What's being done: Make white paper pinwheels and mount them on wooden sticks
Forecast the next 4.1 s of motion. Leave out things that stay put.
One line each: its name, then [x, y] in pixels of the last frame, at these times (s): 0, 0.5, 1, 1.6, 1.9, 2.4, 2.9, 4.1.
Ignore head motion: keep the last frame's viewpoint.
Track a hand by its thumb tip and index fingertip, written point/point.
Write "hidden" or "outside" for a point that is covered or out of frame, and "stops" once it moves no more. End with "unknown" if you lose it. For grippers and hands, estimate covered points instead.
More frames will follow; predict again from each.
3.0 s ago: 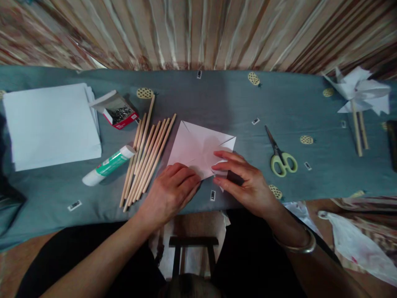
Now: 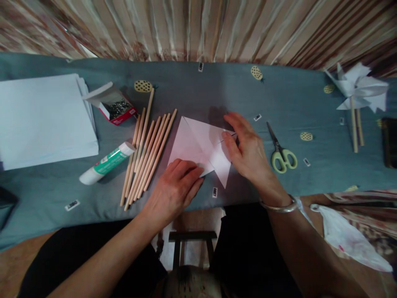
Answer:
white paper pinwheel: [202, 152] [207, 158] [224, 162] [223, 157] [222, 156] stops
left hand: [202, 180]/[206, 172] [197, 182]/[204, 169] [206, 191]/[212, 176] [213, 186]/[216, 178] [213, 184]/[215, 179] [211, 187]/[218, 179] [212, 183]/[217, 176] [213, 181]/[217, 176]
right hand: [226, 136]/[220, 121] [227, 140]/[226, 133] [242, 172]/[244, 164] [243, 180]/[229, 173] [230, 177]/[226, 172] [227, 170]/[226, 163] [229, 171]/[221, 167] [228, 167]/[216, 161]

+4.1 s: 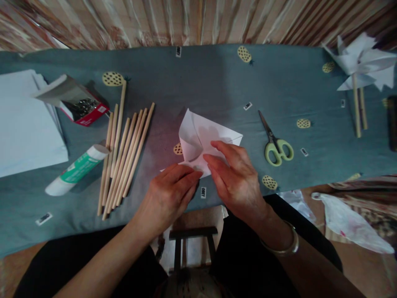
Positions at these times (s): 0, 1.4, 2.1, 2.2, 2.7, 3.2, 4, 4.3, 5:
white paper pinwheel: [205, 151] [205, 154] [205, 155] [205, 155] [207, 155] [199, 159] [196, 159] [195, 157] [193, 157]
left hand: [198, 183]/[203, 176] [197, 183]/[202, 175] [197, 182]/[202, 174] [197, 183]/[202, 174] [192, 184]/[198, 173] [167, 168]/[178, 157] [197, 193]/[201, 182] [201, 190]/[205, 181] [198, 191]/[206, 172]
right hand: [214, 165]/[201, 160] [227, 160]/[208, 153] [219, 164]/[201, 163] [230, 154]/[209, 145] [232, 136]/[226, 123] [230, 165]/[235, 179] [233, 167]/[226, 165] [234, 163]/[223, 157] [208, 166]/[205, 167]

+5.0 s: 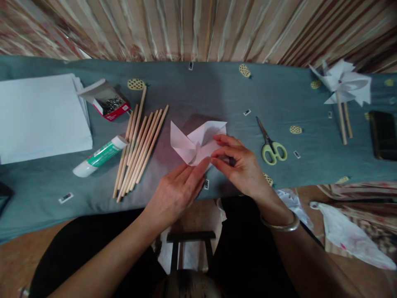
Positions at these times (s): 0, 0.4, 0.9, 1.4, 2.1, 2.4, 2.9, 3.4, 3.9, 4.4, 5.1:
white paper pinwheel: [199, 151] [198, 150] [198, 150] [199, 151] [199, 150] [199, 150] [198, 149] [198, 150] [199, 150] [203, 156] [203, 158]
left hand: [202, 180]/[210, 163] [200, 183]/[207, 172] [202, 182]/[208, 173] [203, 181]/[207, 172] [204, 182]/[208, 174] [205, 182]/[208, 173] [203, 181]/[209, 176] [203, 180]/[207, 175] [197, 180]/[203, 171] [196, 189]/[199, 175] [198, 186]/[205, 176]
right hand: [212, 160]/[209, 161] [210, 158]/[207, 160] [212, 158]/[209, 160] [214, 159]/[202, 156] [212, 162]/[199, 156] [209, 163]/[197, 155] [205, 162]/[193, 153] [205, 162]/[194, 156] [222, 131]/[214, 108] [230, 162]/[231, 146] [245, 170]/[225, 162]

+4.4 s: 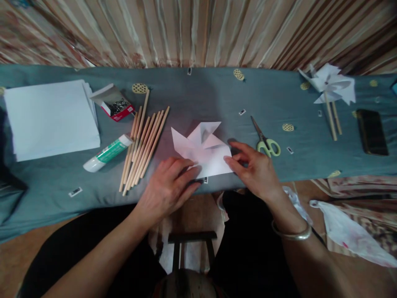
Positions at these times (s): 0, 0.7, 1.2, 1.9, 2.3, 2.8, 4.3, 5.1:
white paper pinwheel: [202, 151] [202, 153] [199, 153] [200, 151] [198, 148] [196, 149] stops
left hand: [196, 181]/[198, 169] [198, 180]/[204, 170] [193, 181]/[197, 177] [199, 179]/[201, 174] [198, 175]/[201, 166] [197, 177]/[202, 172] [196, 176]/[201, 169] [194, 174]/[199, 169]
right hand: [227, 157]/[228, 142] [240, 162]/[222, 155] [234, 163]/[221, 158] [224, 168]/[215, 160] [209, 161]/[205, 161] [206, 160]/[201, 153] [205, 162]/[201, 156] [202, 160]/[198, 156]

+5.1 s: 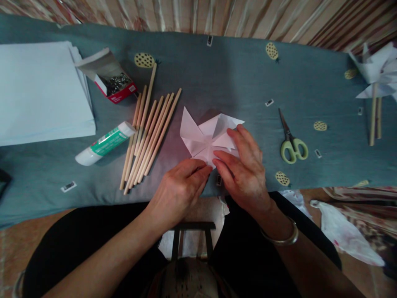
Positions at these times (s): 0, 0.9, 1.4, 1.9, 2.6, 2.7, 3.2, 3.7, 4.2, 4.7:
left hand: [208, 176]/[214, 169] [207, 175]/[213, 168] [208, 173]/[213, 168] [208, 173]/[213, 168] [207, 174]/[212, 168] [207, 174]/[211, 168] [204, 170]/[210, 163] [183, 138]/[191, 111] [191, 129]/[200, 111] [199, 132]/[202, 115]
right hand: [218, 160]/[213, 153] [218, 161]/[212, 156] [218, 161]/[212, 156] [217, 159]/[209, 153] [216, 157]/[207, 147] [215, 157]/[209, 147] [214, 158]/[204, 146] [214, 159]/[200, 145] [214, 157]/[204, 149] [215, 158]/[202, 149]

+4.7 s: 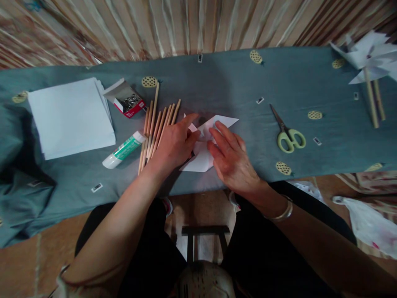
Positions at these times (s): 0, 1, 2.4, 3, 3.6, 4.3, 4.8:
white paper pinwheel: [205, 143] [205, 143] [210, 142] [209, 143] [209, 142] [210, 142] [220, 137]
left hand: [198, 132]/[200, 118] [171, 124]/[164, 96] [164, 126]/[144, 86] [163, 133]/[142, 92] [165, 135]/[147, 97] [151, 137]/[130, 98] [164, 145]/[147, 106]
right hand: [214, 153]/[203, 148] [212, 151]/[198, 145] [225, 153]/[211, 141] [222, 154]/[210, 143] [220, 154]/[207, 144] [222, 152]/[210, 144] [237, 150]/[222, 136]

